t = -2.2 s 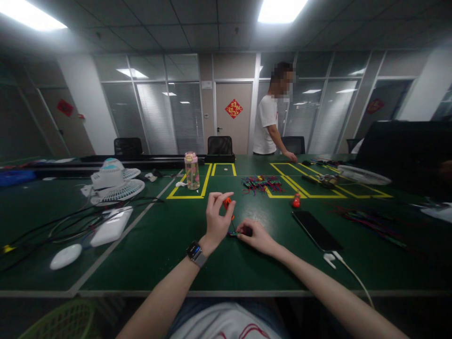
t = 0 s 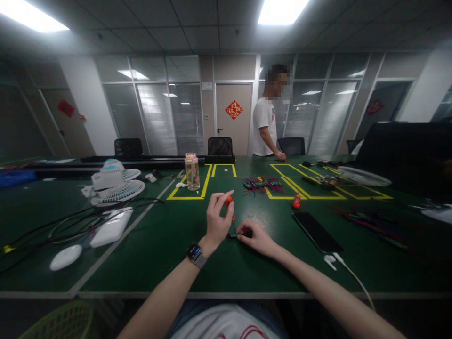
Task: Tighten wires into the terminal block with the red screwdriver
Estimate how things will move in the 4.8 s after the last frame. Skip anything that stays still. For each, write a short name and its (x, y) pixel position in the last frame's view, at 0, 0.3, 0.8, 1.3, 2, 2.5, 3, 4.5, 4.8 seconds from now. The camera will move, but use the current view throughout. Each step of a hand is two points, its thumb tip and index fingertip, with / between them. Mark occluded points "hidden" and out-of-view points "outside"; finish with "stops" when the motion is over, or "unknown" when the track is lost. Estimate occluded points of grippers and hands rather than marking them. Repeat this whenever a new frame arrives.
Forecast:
left hand: (230, 202)/(233, 192) (227, 202)/(233, 190) (229, 203)/(232, 190) (227, 201)/(230, 187) (234, 203)/(235, 194) (232, 202)/(233, 191) (227, 202)/(233, 190) (240, 214)/(244, 203) (236, 211)/(242, 199)

